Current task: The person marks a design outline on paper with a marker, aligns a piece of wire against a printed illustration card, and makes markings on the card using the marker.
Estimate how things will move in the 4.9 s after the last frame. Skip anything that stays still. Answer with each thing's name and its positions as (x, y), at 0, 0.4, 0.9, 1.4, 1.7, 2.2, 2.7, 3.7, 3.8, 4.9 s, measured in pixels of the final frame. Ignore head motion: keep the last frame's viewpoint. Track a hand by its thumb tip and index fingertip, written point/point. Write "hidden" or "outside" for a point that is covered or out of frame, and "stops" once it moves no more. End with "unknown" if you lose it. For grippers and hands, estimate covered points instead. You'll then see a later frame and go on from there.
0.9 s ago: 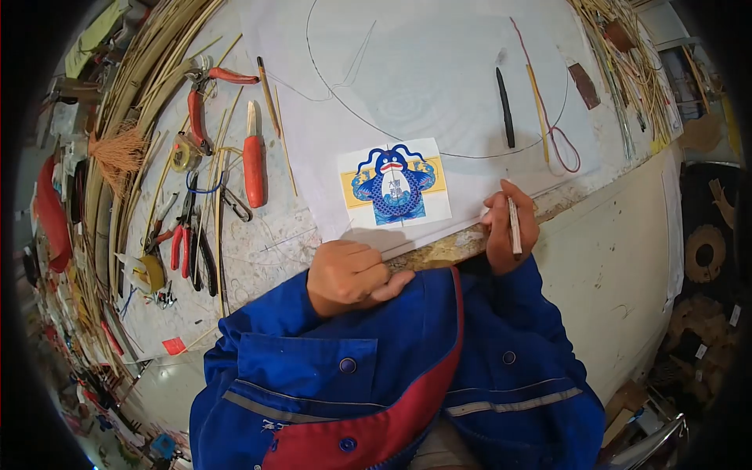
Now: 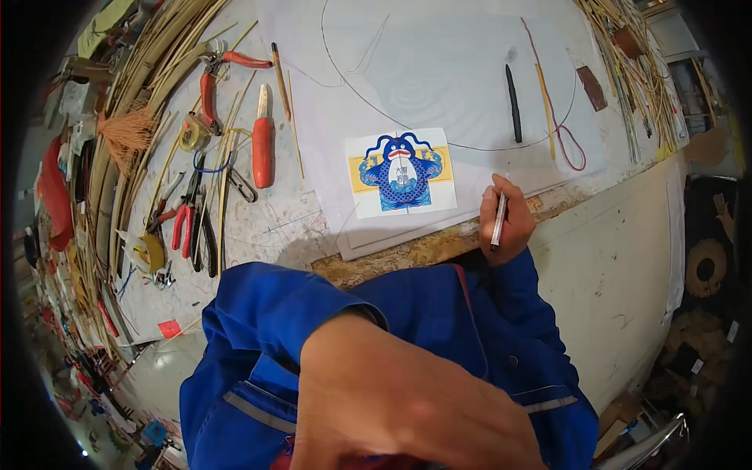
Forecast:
left hand: outside (169, 465)/outside (198, 457)/outside (247, 451)/(505, 464) (283, 465)/(510, 456) outside/(505, 458) outside/(514, 438) outside/(511, 444) outside/(512, 443) outside/(518, 432)

